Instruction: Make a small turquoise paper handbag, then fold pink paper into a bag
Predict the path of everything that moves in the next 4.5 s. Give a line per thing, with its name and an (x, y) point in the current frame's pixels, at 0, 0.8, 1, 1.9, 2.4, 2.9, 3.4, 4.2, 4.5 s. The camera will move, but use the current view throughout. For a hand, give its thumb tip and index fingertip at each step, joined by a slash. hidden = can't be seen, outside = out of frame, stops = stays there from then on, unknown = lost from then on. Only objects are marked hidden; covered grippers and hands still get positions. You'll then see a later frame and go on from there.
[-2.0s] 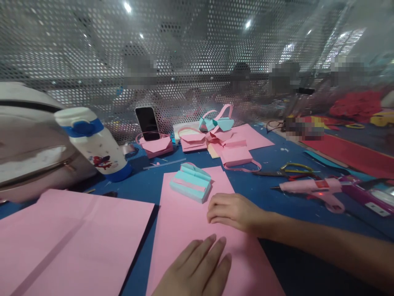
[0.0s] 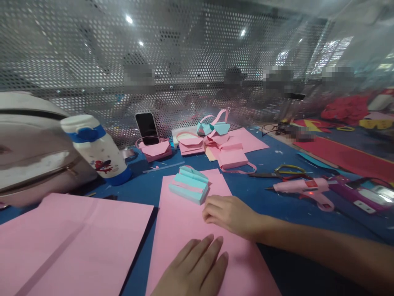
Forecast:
left hand: (217, 277)/(226, 255) (216, 276)/(225, 256) (216, 275)/(226, 255) (228, 289)/(227, 254) (224, 285)/(227, 254) (221, 282)/(227, 254) (220, 279)/(227, 253) (211, 274)/(228, 256) (210, 275)/(228, 256)
right hand: (204, 216)/(207, 221) (214, 215)/(216, 220) (212, 218)/(214, 223) (215, 218)/(217, 221) (221, 215)/(224, 219) (222, 221)/(225, 223) (217, 218)/(220, 220) (227, 212)/(226, 214) (227, 219)/(228, 223)

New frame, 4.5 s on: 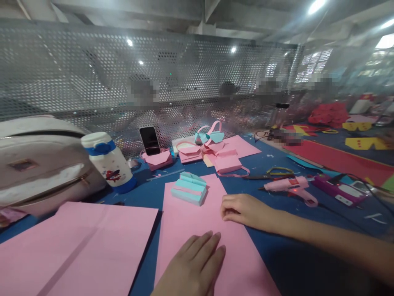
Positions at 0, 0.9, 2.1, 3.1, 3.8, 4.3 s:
left hand: (210, 264)/(225, 247) (204, 241)/(211, 228) (189, 184)/(188, 188) (207, 196)/(209, 196) (191, 191)/(191, 196) (180, 189)/(177, 196)
right hand: (223, 217)/(225, 220) (210, 204)/(211, 207) (207, 193)/(200, 196) (212, 194)/(202, 202) (213, 188)/(210, 192) (212, 191)/(209, 194)

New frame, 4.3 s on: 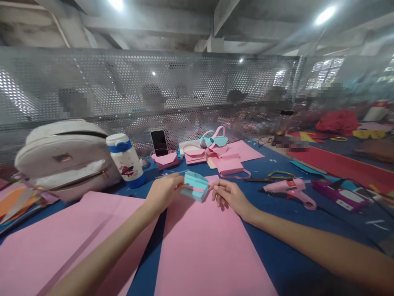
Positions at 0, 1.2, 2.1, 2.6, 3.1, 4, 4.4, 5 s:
left hand: (184, 185)/(181, 190) (168, 183)/(173, 182) (180, 201)/(190, 202) (187, 202)/(188, 204) (182, 200)/(188, 204) (178, 198)/(182, 204) (181, 202)/(182, 209) (170, 208)/(173, 212)
right hand: (212, 187)/(210, 190) (213, 188)/(210, 192) (212, 189)/(209, 193) (212, 190)/(209, 195) (211, 190)/(209, 195) (211, 192)/(209, 197) (211, 191)/(210, 197) (209, 199)/(207, 202)

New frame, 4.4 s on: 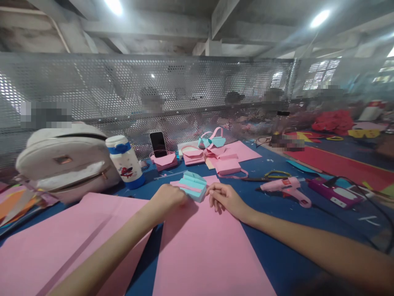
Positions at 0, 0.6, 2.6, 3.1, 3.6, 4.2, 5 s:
turquoise paper handbag: (192, 187) (192, 187) (192, 187) (192, 187) (191, 187) (192, 194) (189, 198)
left hand: (180, 202)/(180, 209) (169, 208)/(172, 212) unknown
right hand: (208, 191)/(207, 196) (207, 198)/(205, 202) (215, 185)/(212, 189) (216, 185)/(212, 181) (198, 180)/(196, 179) (202, 178)/(194, 177) (195, 208)/(194, 184)

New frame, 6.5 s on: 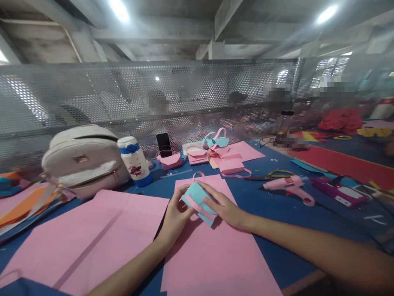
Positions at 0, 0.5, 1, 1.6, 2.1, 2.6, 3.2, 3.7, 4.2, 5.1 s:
turquoise paper handbag: (200, 203) (201, 201) (201, 200) (197, 193) (200, 195) (199, 197) (197, 198) (198, 145) (178, 141) hidden
left hand: (200, 202)/(195, 187) (194, 197)/(196, 186) (196, 197)/(197, 184) (191, 195)/(188, 193) (199, 202)/(195, 190) (198, 200)/(195, 192) (195, 199)/(189, 185) (187, 197)/(174, 179) (187, 196)/(183, 184) (189, 196)/(187, 187)
right hand: (202, 197)/(195, 180) (205, 199)/(196, 179) (204, 199)/(191, 184) (203, 195)/(203, 174) (209, 184)/(202, 175) (206, 188)/(203, 187) (203, 196)/(201, 176) (203, 145)/(198, 139) (180, 138)/(180, 133) unknown

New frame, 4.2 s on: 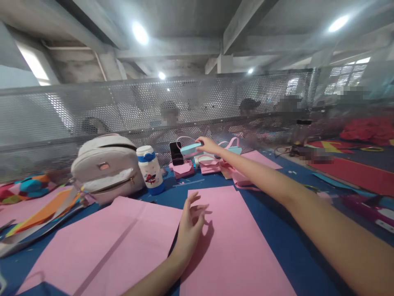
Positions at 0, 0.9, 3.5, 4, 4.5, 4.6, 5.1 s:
turquoise paper handbag: (191, 150) hidden (220, 153) stops
pink hot glue gun: hidden hidden (306, 187) (296, 180) (302, 184) stops
left hand: (204, 208)/(199, 194) (206, 208)/(203, 198) (203, 197)/(201, 193) (204, 196)/(201, 194) (202, 201)/(202, 194) stops

